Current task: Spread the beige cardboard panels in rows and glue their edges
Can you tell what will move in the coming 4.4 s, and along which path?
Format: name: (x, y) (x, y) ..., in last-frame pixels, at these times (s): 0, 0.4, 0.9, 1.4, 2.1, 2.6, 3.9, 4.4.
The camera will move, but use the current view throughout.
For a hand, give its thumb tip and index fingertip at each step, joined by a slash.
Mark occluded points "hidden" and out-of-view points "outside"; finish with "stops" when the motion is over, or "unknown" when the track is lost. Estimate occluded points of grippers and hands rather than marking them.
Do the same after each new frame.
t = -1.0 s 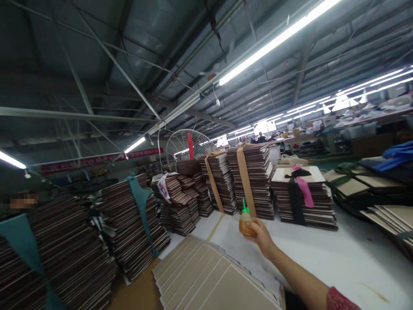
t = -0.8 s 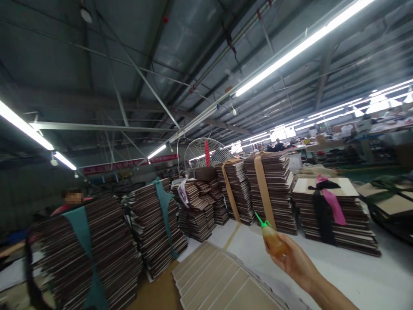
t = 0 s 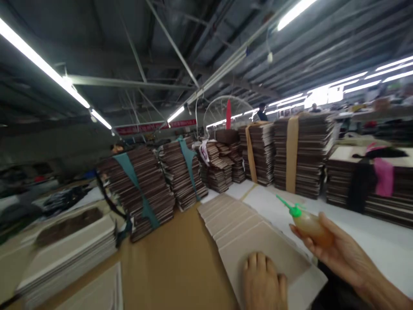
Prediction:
glue squeeze bottle with green nozzle: (311, 227) (290, 230) (260, 243) (251, 246) (249, 239) (250, 239) (279, 219) (271, 225)
left hand: (285, 278)/(274, 270) (287, 278)/(275, 273) (286, 277)/(272, 261) (286, 278)/(273, 261) (287, 282)/(277, 280) stops
right hand: (312, 221)/(304, 218) (288, 230)/(286, 223) (254, 247)/(257, 231) (245, 248)/(246, 236) (243, 243)/(245, 236) (244, 243)/(246, 237) (271, 223)/(275, 215) (264, 229)/(267, 220)

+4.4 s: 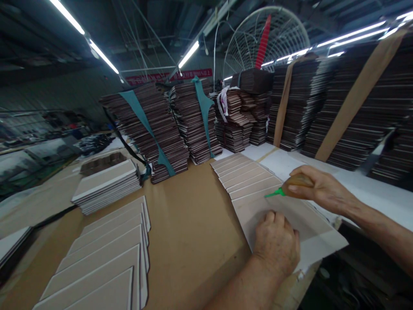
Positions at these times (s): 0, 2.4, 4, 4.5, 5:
glue squeeze bottle with green nozzle: (296, 185) (282, 176) (293, 175) (264, 175) (255, 178)
right hand: (287, 188)/(290, 181) (276, 177)/(280, 172) (286, 175)/(290, 170) (259, 175)/(263, 172) (250, 178)/(253, 173)

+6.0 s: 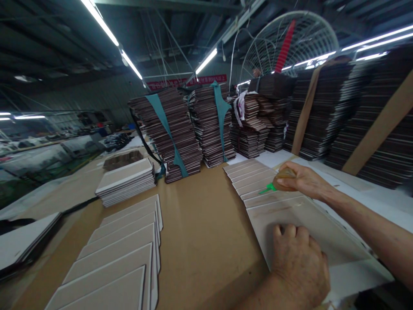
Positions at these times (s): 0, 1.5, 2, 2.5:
glue squeeze bottle with green nozzle: (284, 179) (288, 180) (297, 179) (306, 178)

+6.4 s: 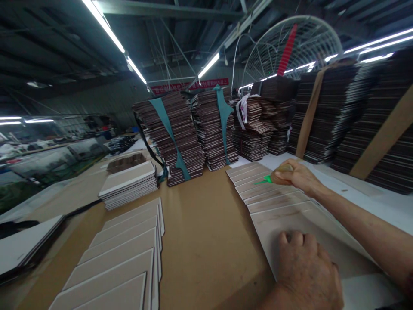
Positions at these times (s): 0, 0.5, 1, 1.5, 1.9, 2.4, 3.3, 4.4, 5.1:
glue squeeze bottle with green nozzle: hidden (261, 177) (280, 169) (294, 167) (280, 171) (260, 177) (287, 171) (257, 170) (257, 169)
left hand: (341, 267)/(318, 254) (340, 269)/(318, 257) (341, 268)/(319, 255) (341, 270)/(317, 255) (340, 267)/(318, 255) (340, 270)/(319, 257) (340, 266)/(316, 253) (343, 280)/(321, 259) (343, 281)/(321, 257)

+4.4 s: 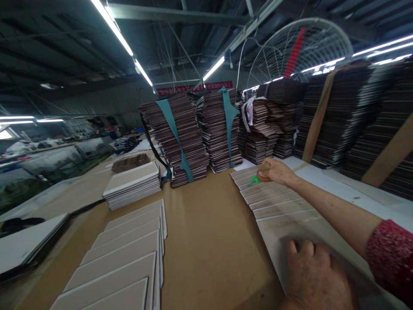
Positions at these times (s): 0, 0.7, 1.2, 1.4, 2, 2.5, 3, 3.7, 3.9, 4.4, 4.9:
glue squeeze bottle with green nozzle: (263, 173) (263, 173) (261, 173) (262, 172) (281, 167) (289, 165) (291, 165) (254, 170) (254, 171) (269, 166) (279, 164)
left hand: (360, 297)/(333, 272) (360, 299)/(334, 270) (360, 298)/(333, 269) (359, 294)/(332, 268) (359, 290)/(331, 269) (356, 283)/(328, 264) (356, 279)/(329, 264) (332, 267)/(331, 262) (334, 268)/(333, 265) (342, 269)/(332, 270) (347, 274)/(331, 268)
right hand: (258, 170)/(263, 171) (257, 170)/(262, 170) (256, 171)/(261, 170) (257, 170)/(262, 170) (275, 165)/(281, 164) (283, 163)/(288, 162) (286, 163)/(291, 161) (251, 167)/(254, 167) (249, 168)/(253, 168) (263, 162)/(268, 161) (275, 160)/(279, 158)

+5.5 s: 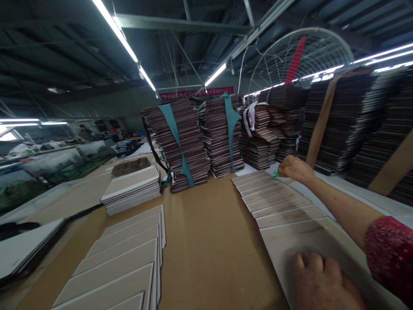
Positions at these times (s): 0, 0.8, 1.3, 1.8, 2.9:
glue squeeze bottle with green nozzle: (269, 172) (251, 174) (260, 170) hidden (253, 167)
left hand: (351, 284)/(342, 282) (345, 290)/(349, 282) (349, 295)/(349, 284) (345, 289)/(344, 277) (349, 288)/(343, 273)

